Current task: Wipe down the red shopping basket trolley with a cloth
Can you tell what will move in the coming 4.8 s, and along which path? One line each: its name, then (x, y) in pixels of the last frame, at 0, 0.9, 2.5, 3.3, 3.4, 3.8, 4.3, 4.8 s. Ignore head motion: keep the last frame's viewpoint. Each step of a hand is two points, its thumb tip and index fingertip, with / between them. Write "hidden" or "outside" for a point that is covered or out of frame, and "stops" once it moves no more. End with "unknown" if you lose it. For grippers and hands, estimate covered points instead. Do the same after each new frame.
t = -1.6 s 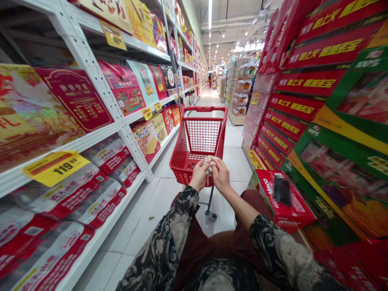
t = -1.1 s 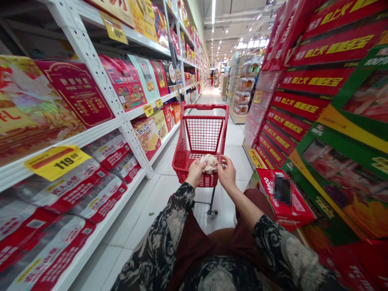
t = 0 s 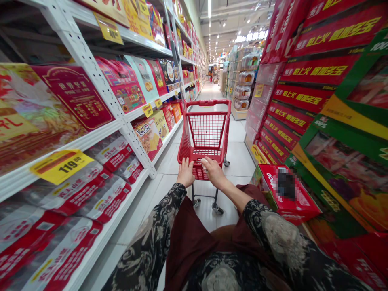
red shopping basket trolley: (204, 145) (208, 146) (209, 146) (210, 143) stops
white cloth: (204, 165) (227, 153) (214, 162) (209, 161) (227, 160) (210, 164) (213, 159) (198, 160)
left hand: (192, 175)/(193, 162) (194, 175)/(194, 162) (217, 204)/(222, 188) (194, 174)/(194, 160) (196, 175)/(198, 161) (198, 175)/(201, 161) (214, 158)/(216, 158) (195, 160)/(197, 157)
right hand: (206, 168)/(200, 162) (228, 159)/(223, 150) (214, 166)/(211, 162) (214, 167)/(208, 162) (228, 165)/(223, 159) (212, 170)/(205, 164) (219, 156)/(215, 153) (204, 163)/(198, 155)

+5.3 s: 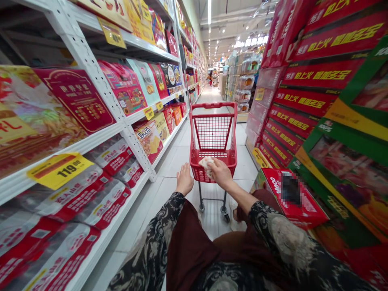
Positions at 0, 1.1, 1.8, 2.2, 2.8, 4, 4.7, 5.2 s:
red shopping basket trolley: (213, 145) (216, 147) (217, 137) (217, 134) (213, 135) stops
white cloth: (207, 165) (211, 164) (232, 158) (227, 162) (224, 164) (198, 163) (213, 163) (219, 157)
left hand: (189, 178)/(190, 164) (198, 179)/(200, 164) (203, 168)/(204, 155) (204, 166)/(206, 153) (202, 167)/(204, 153) (190, 165)/(195, 152) (200, 165)/(205, 155) (205, 167)/(210, 155)
right hand: (212, 169)/(207, 165) (212, 171)/(209, 165) (236, 164)/(232, 156) (231, 169)/(227, 162) (227, 169)/(223, 162) (202, 169)/(195, 167) (216, 168)/(209, 165) (225, 164)/(219, 157)

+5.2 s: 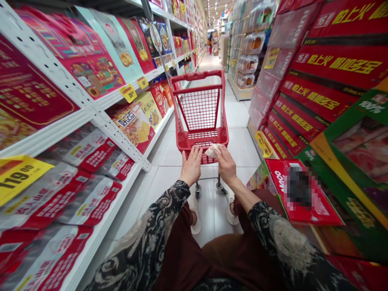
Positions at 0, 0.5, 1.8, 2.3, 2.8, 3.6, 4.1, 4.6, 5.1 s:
white cloth: (213, 151) (221, 153) (226, 147) (212, 151) (198, 150) (197, 150) (207, 143) (200, 143) (192, 139)
left hand: (195, 164)/(201, 149) (197, 164)/(203, 150) (195, 163)/(198, 146) (193, 165)/(194, 147) (182, 167)/(184, 149) (181, 165)/(185, 149) (193, 156)/(193, 143) (205, 142)/(201, 136) (196, 145)/(191, 133)
right hand: (220, 160)/(212, 152) (227, 161)/(222, 152) (231, 154)/(228, 142) (213, 162)/(207, 156) (205, 159)/(196, 154) (204, 155)/(197, 150) (216, 148)/(211, 135) (203, 145)/(203, 135) (211, 142)/(208, 131)

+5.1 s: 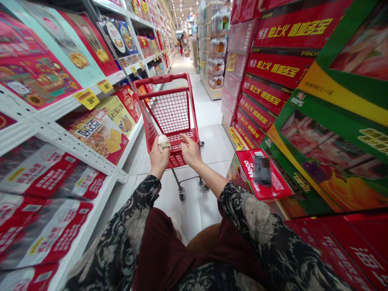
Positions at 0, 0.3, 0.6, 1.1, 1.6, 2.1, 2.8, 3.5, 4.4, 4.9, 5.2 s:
red shopping basket trolley: (172, 125) (171, 126) (171, 124) (171, 124) (170, 124) (170, 124) (171, 125) (171, 126) (171, 129) (166, 131) (166, 130)
white cloth: (163, 142) (180, 147) (171, 151) (185, 149) (172, 150) (171, 152) (161, 155) (166, 153) (176, 156) (173, 160) (182, 157)
left hand: (168, 148)/(162, 136) (187, 152)/(186, 142) (169, 158)/(172, 146) (185, 153)/(187, 144) (174, 158)/(174, 146) (170, 160)/(174, 148) (158, 161)/(164, 152) (163, 157)/(169, 149) (171, 163)/(178, 154) (168, 164)/(177, 156) (176, 160)/(183, 152)
right hand: (182, 143)/(179, 133) (188, 147)/(186, 138) (188, 151)/(187, 140) (189, 152)/(187, 141) (188, 153)/(187, 142) (190, 154)/(187, 141) (193, 154)/(189, 143) (189, 154)/(187, 146) (200, 149)/(200, 139) (191, 153)/(188, 147) (187, 156)/(186, 149)

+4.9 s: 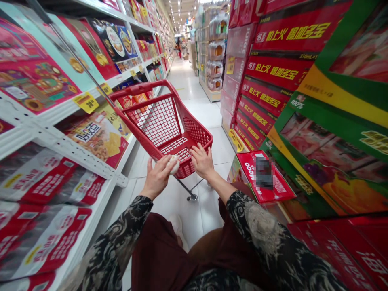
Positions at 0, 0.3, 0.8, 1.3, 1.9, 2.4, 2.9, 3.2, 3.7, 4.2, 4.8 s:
red shopping basket trolley: (167, 135) (167, 133) (166, 134) (163, 135) (163, 134) (157, 136) (153, 140) (152, 141) (154, 142) (154, 141) (155, 137)
white cloth: (174, 164) (182, 161) (183, 152) (181, 148) (184, 149) (189, 150) (148, 146) (159, 148) (198, 151) (183, 150) (184, 148)
left hand: (169, 168)/(177, 160) (177, 164)/(184, 156) (179, 158)/(185, 148) (178, 153)/(184, 142) (181, 152)/(186, 146) (185, 153)/(191, 145) (144, 150)/(148, 141) (155, 154)/(160, 143) (194, 156)/(199, 146) (181, 155)/(185, 144) (180, 153)/(185, 142)
right hand: (192, 156)/(189, 150) (188, 159)/(187, 152) (189, 162)/(187, 154) (199, 164)/(198, 153) (204, 163)/(201, 152) (208, 159)/(208, 148) (203, 159)/(201, 149) (204, 160)/(205, 148) (204, 164)/(203, 150) (202, 167)/(202, 149) (205, 162)/(207, 146)

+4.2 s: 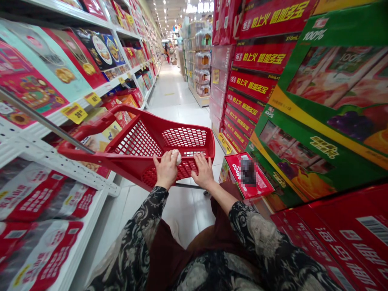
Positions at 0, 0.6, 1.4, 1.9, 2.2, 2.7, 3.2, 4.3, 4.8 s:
red shopping basket trolley: (149, 150) (150, 147) (147, 146) (145, 147) (146, 147) (143, 147) (143, 147) stops
white cloth: (176, 157) (176, 155) (189, 153) (199, 155) (186, 149) (201, 155) (190, 160) (195, 154) (190, 152)
left hand: (174, 162)/(177, 152) (174, 160)/(177, 150) (186, 157)/(191, 148) (197, 159)/(202, 150) (183, 154)/(187, 144) (201, 159)/(203, 149) (190, 167)/(186, 153) (176, 165)/(173, 150) (175, 165)/(171, 150)
right hand: (193, 171)/(193, 155) (196, 166)/(198, 152) (206, 163)/(208, 148) (206, 163)/(207, 148) (205, 163)/(205, 148) (204, 162)/(203, 146) (191, 163)/(187, 154) (198, 158)/(191, 151) (193, 156)/(186, 150)

